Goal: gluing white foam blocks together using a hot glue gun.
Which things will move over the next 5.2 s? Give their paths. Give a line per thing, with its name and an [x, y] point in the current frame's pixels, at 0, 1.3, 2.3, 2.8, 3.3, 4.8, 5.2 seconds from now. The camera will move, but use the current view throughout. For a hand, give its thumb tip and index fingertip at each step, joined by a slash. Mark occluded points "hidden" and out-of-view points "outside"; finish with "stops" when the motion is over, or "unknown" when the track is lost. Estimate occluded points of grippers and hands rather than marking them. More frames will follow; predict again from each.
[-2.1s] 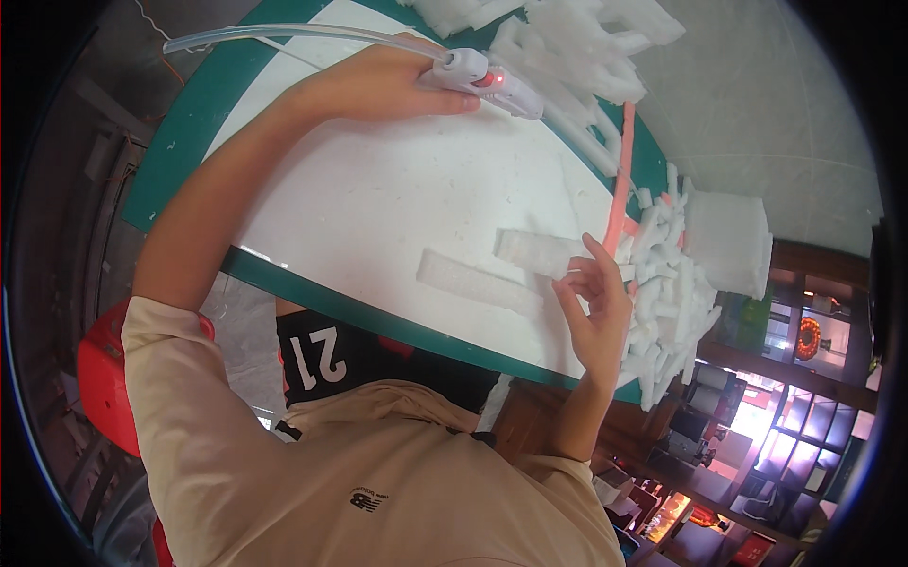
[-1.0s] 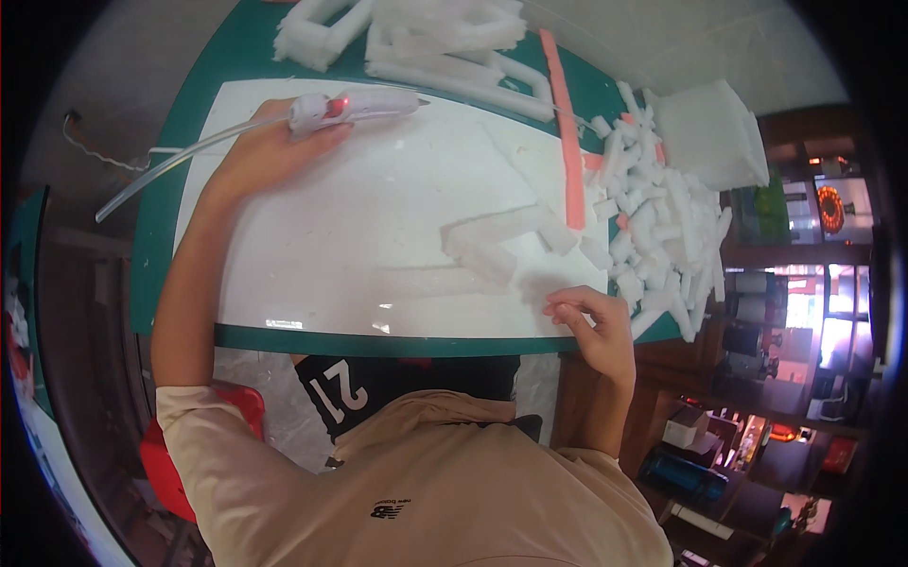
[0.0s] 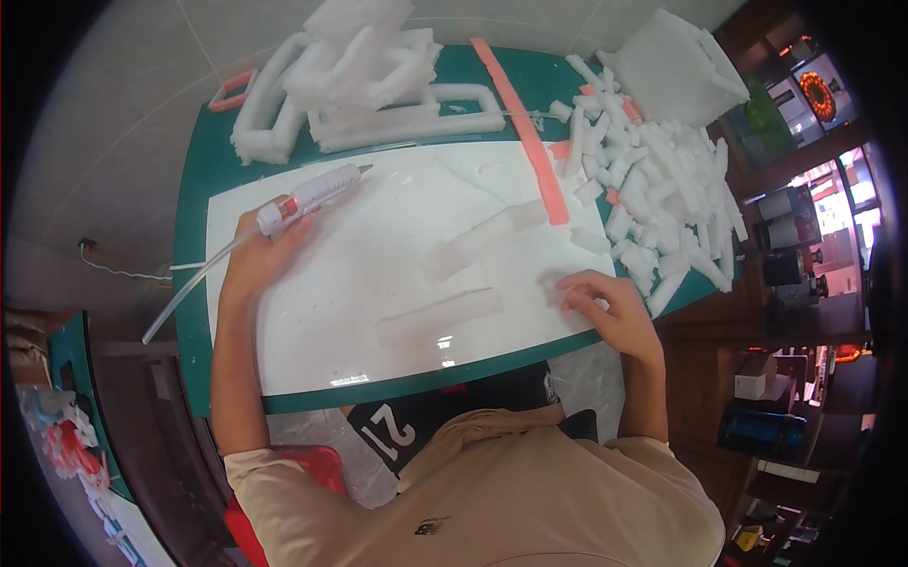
white hot glue gun: [301, 201] [332, 244] [345, 249] [346, 246] [351, 263] [360, 251] [303, 196]
white foam strip: [440, 316] [506, 270] [498, 276] [500, 273] [582, 242] [573, 260] [640, 229]
left hand: [307, 225]/[304, 210] [335, 274]/[348, 253] [345, 278]/[344, 267] [343, 281]/[347, 255] [346, 291]/[354, 264] [358, 288]/[364, 273] [294, 222]/[287, 200]
right hand: [574, 299]/[565, 291] [546, 313]/[527, 280] [536, 316]/[518, 292] [541, 313]/[523, 286] [560, 295]/[544, 247] [534, 303]/[527, 250] [613, 269]/[602, 226]

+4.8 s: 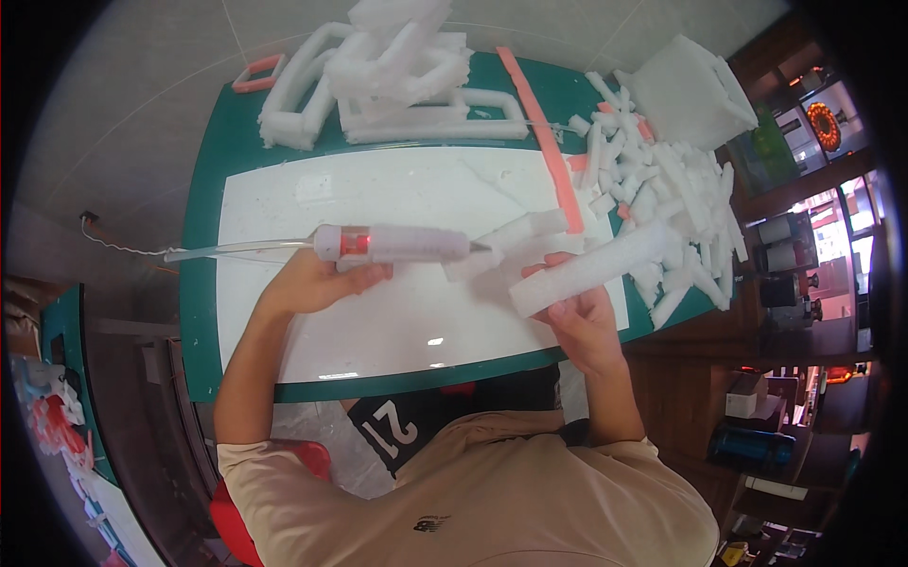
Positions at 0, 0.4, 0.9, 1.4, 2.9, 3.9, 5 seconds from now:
white hot glue gun: [386, 244] [328, 184] [325, 192] stops
white foam strip: [592, 268] [649, 244] [639, 241] [636, 231] [577, 199] [501, 230] [511, 214]
left hand: [379, 281]/[384, 267] [314, 210]/[309, 188] [312, 258]/[317, 205] [464, 274]/[447, 227] [459, 270]/[445, 242] [458, 277]/[442, 243] [482, 222]/[471, 204]
right hand: [553, 306]/[546, 256] [626, 280]/[616, 239] [618, 279]/[608, 243] [613, 269]/[607, 231] [584, 228]/[578, 193] [564, 231]/[538, 203] [556, 190]/[537, 174]

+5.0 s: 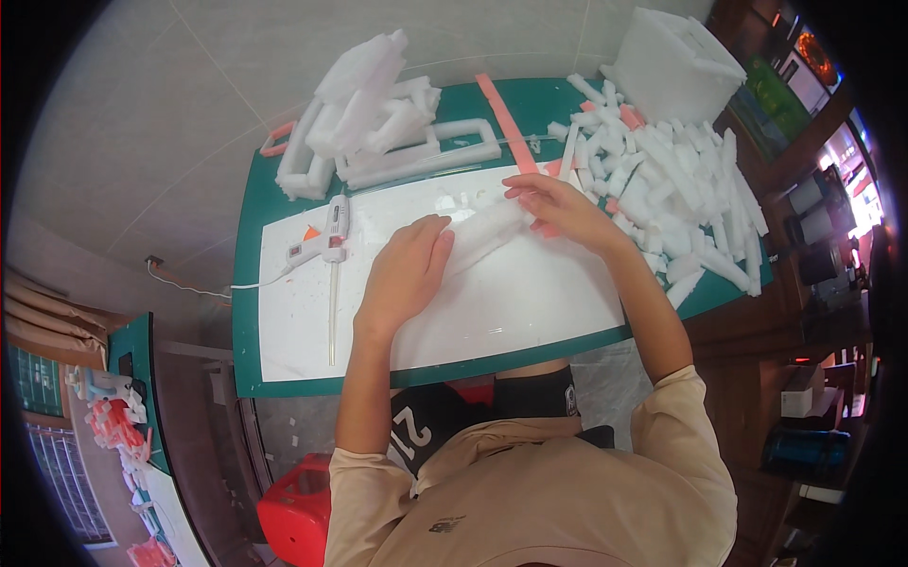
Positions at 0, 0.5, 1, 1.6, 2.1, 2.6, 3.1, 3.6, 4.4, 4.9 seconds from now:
white foam strip: [482, 227] [478, 228] [472, 230] stops
left hand: [447, 238]/[445, 224] [445, 237]/[444, 222] [442, 239]/[439, 224] [435, 206]/[431, 197] [435, 203]/[435, 206] [437, 206]/[432, 208] [437, 207]/[437, 214] stops
right hand: [524, 198]/[510, 187] [457, 180]/[468, 200] [451, 184]/[467, 211] [451, 192]/[460, 205] [455, 193]/[461, 201] [455, 194]/[465, 204] [457, 195]/[465, 204] [458, 197]/[465, 206] [454, 195]/[467, 209] [465, 200]/[457, 205]

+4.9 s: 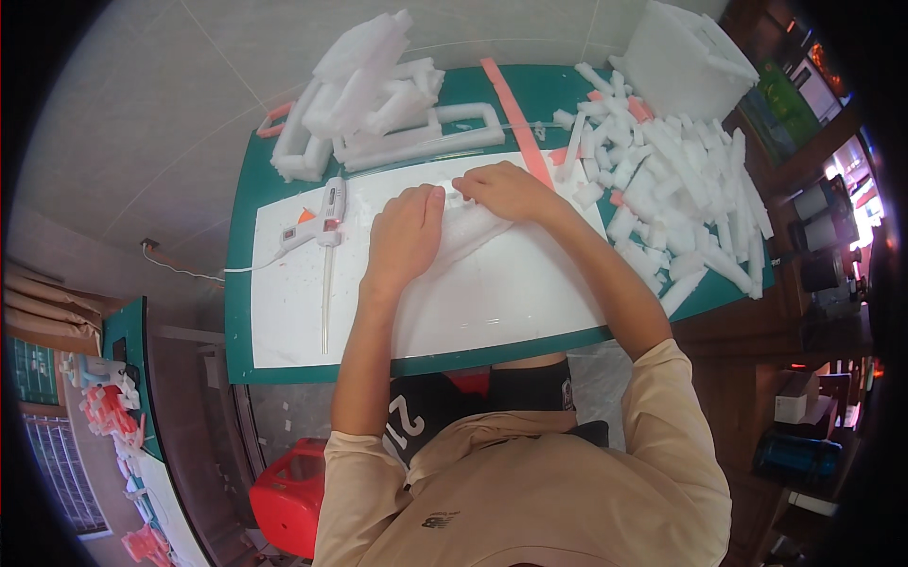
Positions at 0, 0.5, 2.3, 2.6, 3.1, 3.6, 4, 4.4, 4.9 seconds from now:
white foam strip: [468, 224] [467, 224] [460, 220] [449, 224] [429, 214] [437, 211] [375, 193] [217, 172] [223, 109]
white foam frame piece: [475, 241] [475, 239] [470, 239] [461, 241] [453, 253] [459, 250] [399, 235] [248, 191] [246, 123]
left hand: [434, 191]/[435, 201] [433, 193]/[435, 201] [413, 206]/[425, 203] [419, 259]/[410, 230] [391, 255]/[384, 227] [417, 290]/[367, 234] [370, 280]/[311, 232] [232, 243]/[190, 226] [231, 153]/[197, 156]
right hand: [464, 187]/[456, 191] [458, 185]/[467, 197] [452, 163]/[470, 199] [464, 141]/[465, 194] [516, 178]/[493, 182] [503, 225]/[491, 191] [501, 216]/[485, 189] [499, 230]/[482, 203] [492, 234]/[479, 216]

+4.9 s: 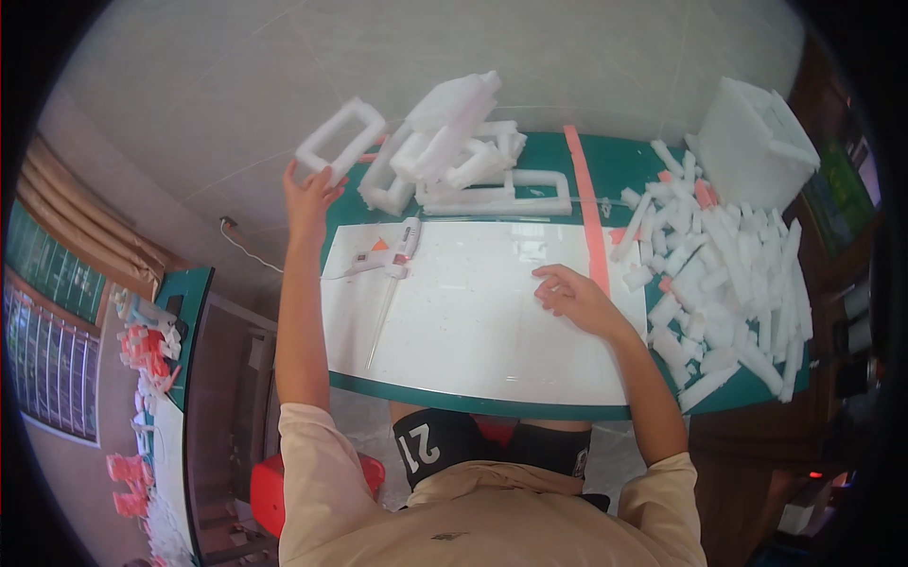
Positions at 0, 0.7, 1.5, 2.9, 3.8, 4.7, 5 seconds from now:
white foam frame piece: [345, 145] [393, 154] [399, 148] [399, 148] [399, 148] hidden hidden
long pink foam strip: [589, 206] [589, 206] [589, 206] [603, 205] [668, 190] [641, 183] [641, 183]
left hand: [327, 169]/[295, 162] [369, 170]/[354, 168] [437, 357]/[438, 345] [492, 392]/[491, 377] [488, 392]/[490, 381] [460, 371]/[459, 353] [452, 368]/[450, 350]
right hand: [543, 299]/[536, 279] [561, 297]/[549, 283] [529, 285]/[526, 282] [643, 295]/[645, 270] [687, 262]/[692, 239] [791, 378]/[812, 371] [779, 337]/[799, 324]

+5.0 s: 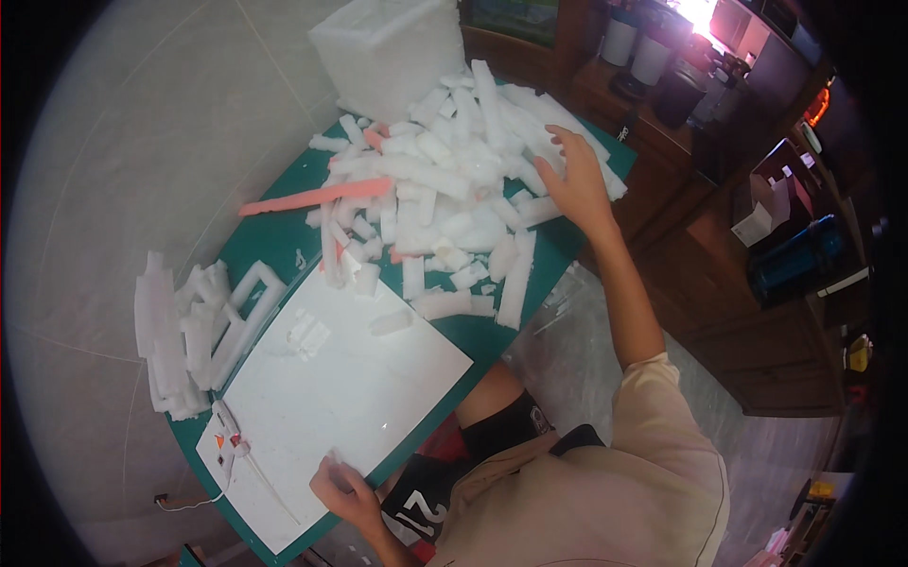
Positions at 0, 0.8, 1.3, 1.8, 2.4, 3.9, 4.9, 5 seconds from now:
bunch of long white foam strips: [567, 125] [567, 125] [530, 88] [492, 98] [474, 98] [472, 111] [308, 451] [313, 463]
left hand: [342, 471]/[326, 462] [342, 468]/[336, 461] [345, 468]/[339, 459] [348, 465]/[342, 459] [354, 466]/[348, 460] [361, 464]/[356, 461] [354, 481]/[319, 472] [352, 479]/[313, 470]
right hand: [547, 163]/[556, 130] [575, 129]/[582, 113] [571, 123]/[576, 112] [541, 114]/[539, 120] [524, 118]/[528, 123] [505, 116]/[519, 124] [436, 371]/[390, 348] [431, 382]/[385, 361]

